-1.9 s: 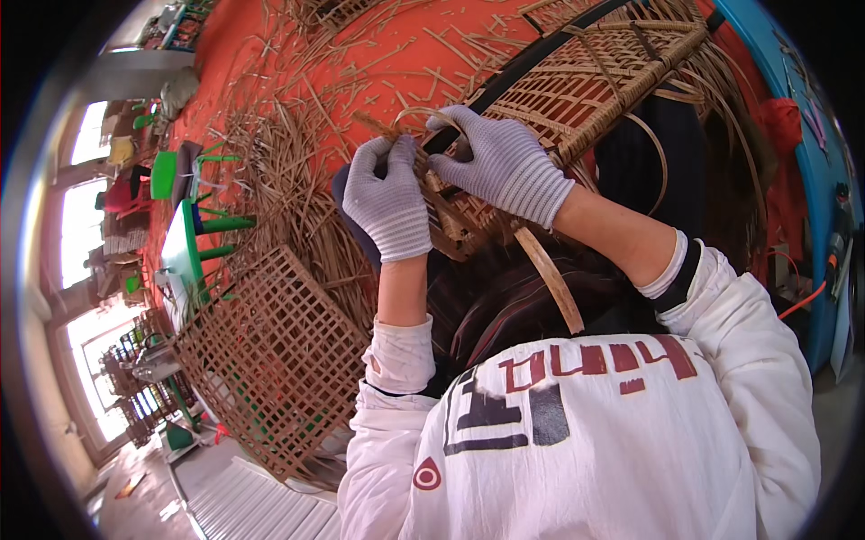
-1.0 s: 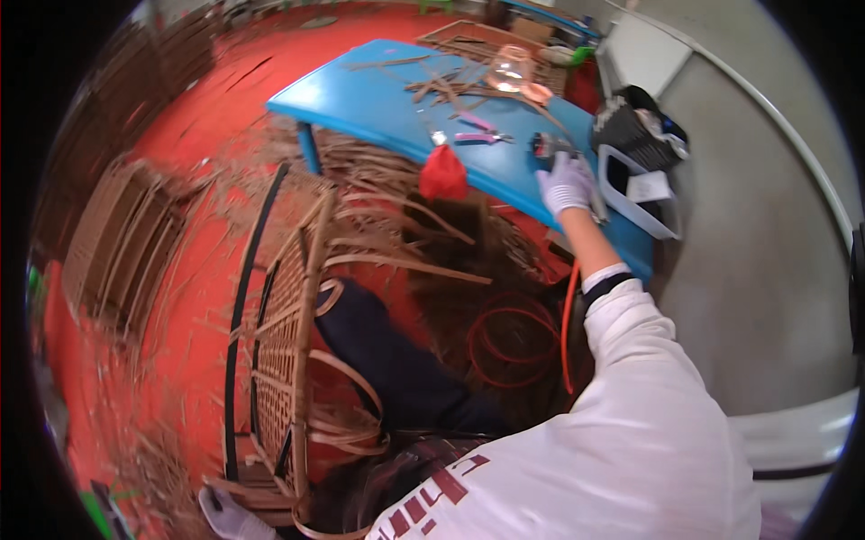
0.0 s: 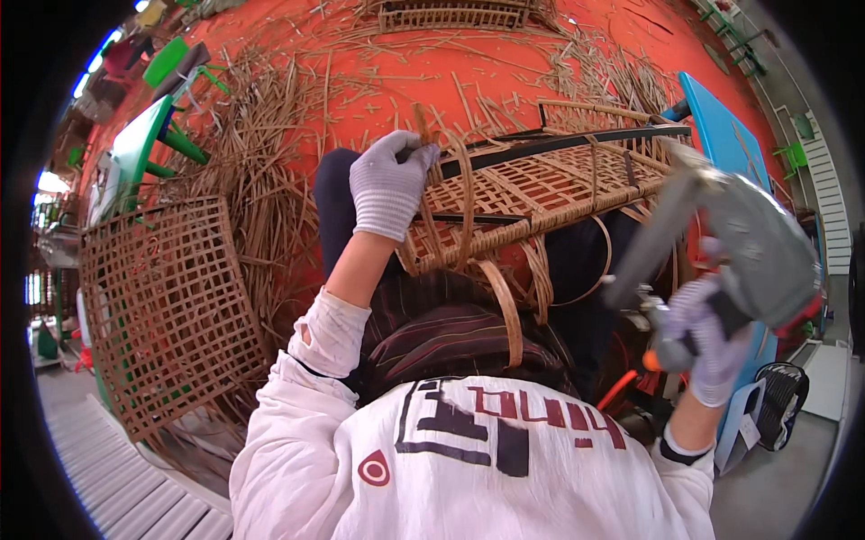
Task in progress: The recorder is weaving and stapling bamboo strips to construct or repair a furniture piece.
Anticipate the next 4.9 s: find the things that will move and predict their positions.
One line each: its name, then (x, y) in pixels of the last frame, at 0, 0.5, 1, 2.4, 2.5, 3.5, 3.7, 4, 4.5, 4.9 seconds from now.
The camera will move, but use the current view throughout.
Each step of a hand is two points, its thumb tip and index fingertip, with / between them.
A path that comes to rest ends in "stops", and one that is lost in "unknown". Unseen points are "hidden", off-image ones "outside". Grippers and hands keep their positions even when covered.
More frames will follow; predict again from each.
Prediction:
grey pneumatic staple gun: (730, 250) (518, 219) (514, 223) (523, 220) (539, 221) (713, 293) (710, 292) (718, 304) (751, 324) (726, 309)
woven bamboo furniture frame with black rail: (541, 189) (545, 169) (548, 161) (552, 166) (551, 163) (538, 184) (543, 184) (550, 177) (540, 174) (540, 174)
left hand: (427, 149)/(415, 148) (446, 150)/(429, 148) (445, 149)/(434, 150) (444, 149)/(430, 149) (445, 148)/(431, 149) (432, 154)/(425, 150) (436, 166)/(434, 157) (422, 178)/(433, 152) (644, 282)/(662, 256) (705, 257)/(704, 287)
right hand: (693, 304)/(689, 299) (509, 279)/(517, 262) (500, 282)/(508, 265) (520, 270)/(525, 261) (536, 271)/(539, 266) (700, 303)/(702, 301) (694, 307)/(692, 305) (693, 315)/(689, 315) (742, 343)/(735, 312) (726, 327)/(713, 306)

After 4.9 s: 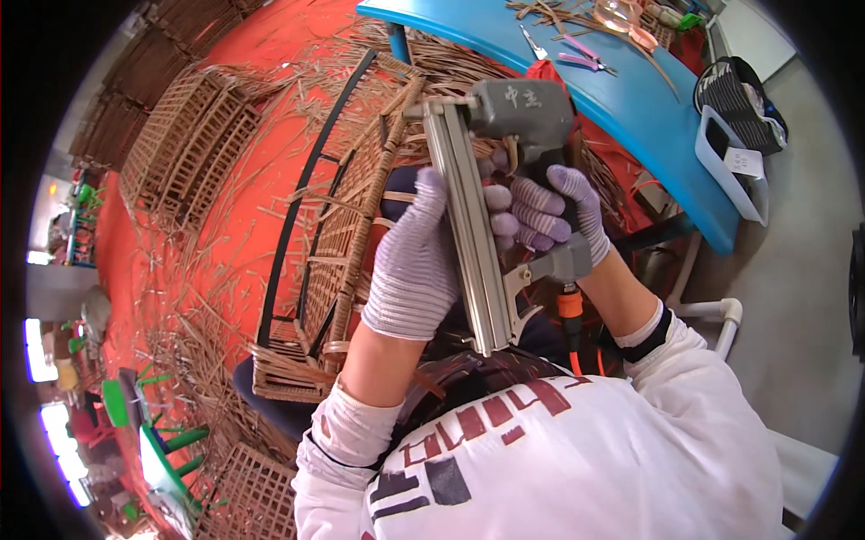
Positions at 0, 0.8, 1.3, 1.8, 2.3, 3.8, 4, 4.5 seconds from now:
grey pneumatic staple gun: (500, 175) (438, 189) (465, 173) (479, 163) (481, 153) (464, 167) (476, 160) (470, 151)
left hand: (425, 168)/(484, 169) (447, 160)/(445, 178) (514, 194)/(484, 181) (544, 190)/(504, 170) (533, 178)/(519, 180) (511, 165)/(502, 166) (525, 171)/(501, 152) (510, 161)/(496, 150)
right hand: (557, 161)/(516, 167) (494, 285)/(503, 298) (517, 290)/(508, 277) (544, 265)/(527, 286) (538, 256)/(528, 270) (525, 261)/(512, 272) (523, 265)/(508, 279) (522, 267)/(514, 263)

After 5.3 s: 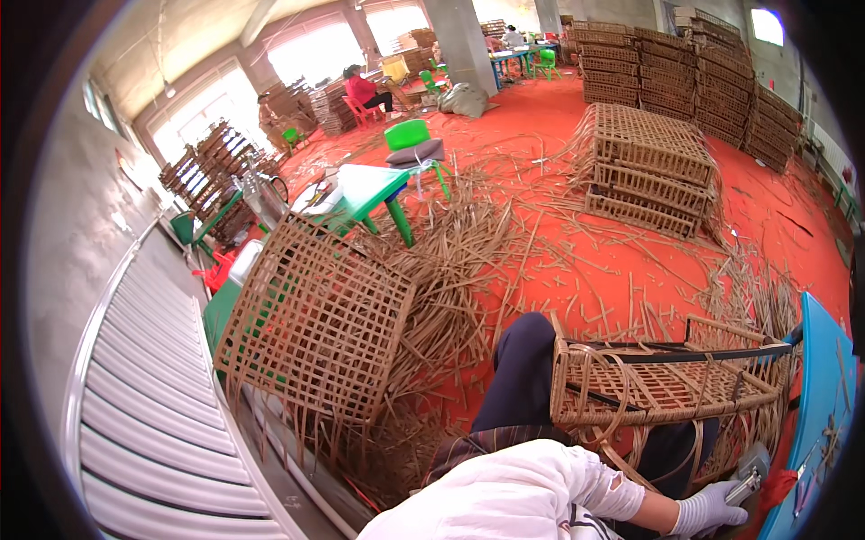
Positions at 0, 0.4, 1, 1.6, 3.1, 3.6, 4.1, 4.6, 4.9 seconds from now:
grey pneumatic staple gun: (746, 483) (742, 475) (746, 464) (722, 468) (722, 458) (725, 457) (727, 458) (720, 450) (718, 447)
left hand: (744, 520)/(739, 507) (744, 519)/(738, 504) (743, 505)/(746, 499) (748, 425)/(749, 449) (743, 457)/(741, 466) (736, 476)/(730, 476) (734, 487)/(730, 483) (734, 425)/(735, 457) (737, 449)/(731, 457)
right hand: (671, 537)/(670, 534) (713, 515)/(731, 513) (698, 523)/(727, 512) (713, 517)/(714, 520) (662, 505)/(651, 499) (656, 510)/(647, 506) (653, 511)/(655, 508) (648, 510)/(653, 504) (647, 511)/(648, 507)

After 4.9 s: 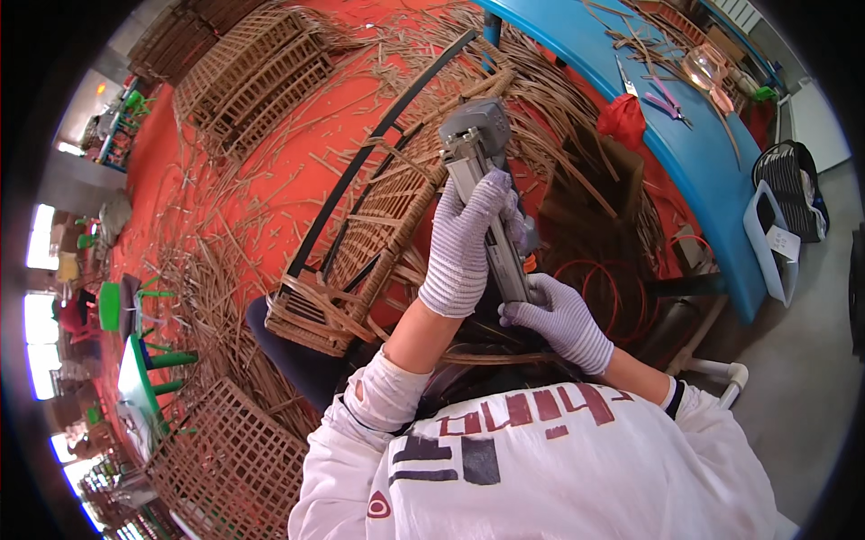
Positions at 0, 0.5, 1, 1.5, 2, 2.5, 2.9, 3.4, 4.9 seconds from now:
grey pneumatic staple gun: (482, 189) (478, 182) (462, 193) (467, 212) (474, 217) (478, 204) (486, 209) (503, 246) (494, 251)
left hand: (493, 173)/(504, 182) (516, 188)/(505, 194) (480, 177)/(486, 197) (417, 175)/(481, 177) (428, 176)/(483, 172) (405, 172)/(488, 161) (427, 170)/(492, 164) (396, 169)/(476, 162) (412, 168)/(451, 166)
right hand: (506, 308)/(510, 292) (490, 316)/(493, 309) (485, 310)/(497, 285) (495, 326)/(501, 297) (501, 331)/(497, 300) (517, 287)/(543, 255) (511, 222)/(507, 203) (733, 197)/(733, 195) (775, 273)/(780, 274)

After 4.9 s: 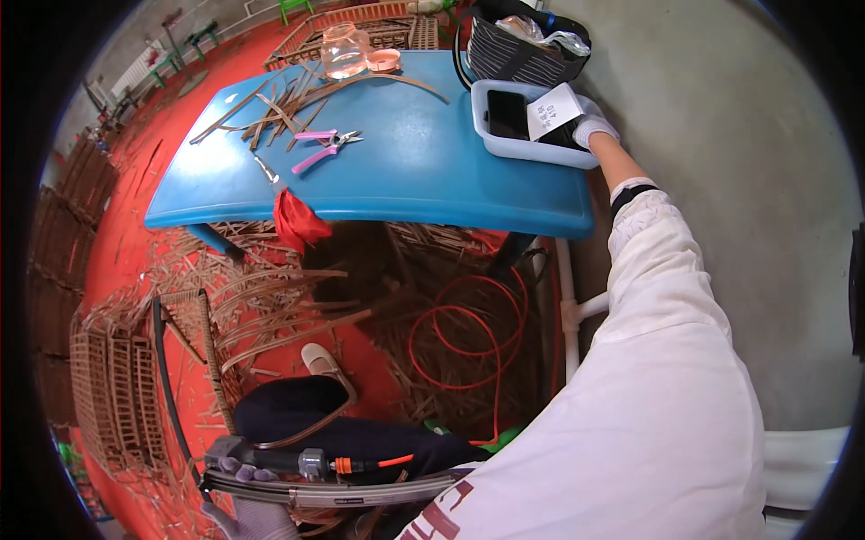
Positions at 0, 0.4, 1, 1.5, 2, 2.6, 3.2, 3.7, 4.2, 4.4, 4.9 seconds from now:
grey pneumatic staple gun: (297, 477) (296, 478) (294, 485) (296, 483) (297, 481) (297, 482) (297, 490) (271, 487) (277, 486) stops
strip of staples: hidden hidden hidden hidden hidden hidden (516, 71) (253, 446) (266, 477) (275, 473) (265, 474)
left hand: (206, 501)/(221, 459) (205, 501)/(222, 459) (204, 506)/(222, 468) (206, 503)/(225, 467) (208, 503)/(224, 466) (209, 503)/(222, 470) (213, 507)/(225, 476) (227, 482)/(225, 456) (238, 469)/(233, 461) stops
right hand: (580, 131)/(586, 124) (577, 132)/(584, 126) (572, 125)/(579, 128) (578, 125)/(591, 124) (572, 133)/(585, 124) (584, 124)/(592, 122) (533, 79)/(525, 81) (272, 435)/(268, 434) (278, 489)/(284, 471) (266, 489)/(275, 470) (280, 483)/(275, 466)

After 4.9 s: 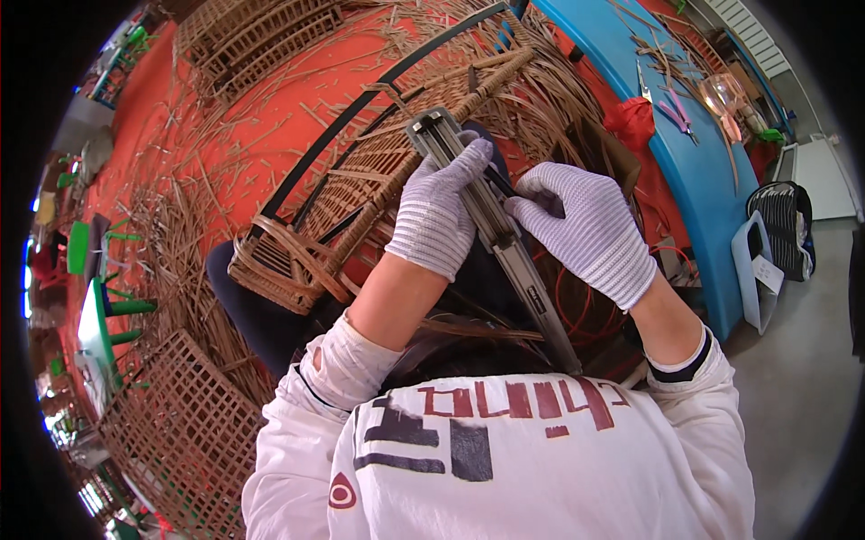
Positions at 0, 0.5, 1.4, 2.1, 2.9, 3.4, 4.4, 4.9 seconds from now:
grey pneumatic staple gun: (480, 205) (488, 198) (506, 176) (522, 171) (504, 221) (526, 233) (498, 243) (464, 236)
strip of staples: (497, 184) (467, 151) hidden hidden hidden hidden hidden hidden
left hand: (479, 145)/(472, 141) (411, 121)/(473, 128) (419, 83)/(479, 86) (434, 83)/(500, 94) (412, 118)/(516, 132) (408, 129)/(499, 141) (416, 167)/(494, 196) (403, 210)/(473, 219)
right hand: (516, 206)/(531, 192) (492, 181)/(499, 160) (667, 200)/(649, 201) (671, 396)/(624, 259) (500, 181)/(446, 87) (458, 164)/(413, 125) (426, 149)/(441, 154) (398, 134)/(427, 133)

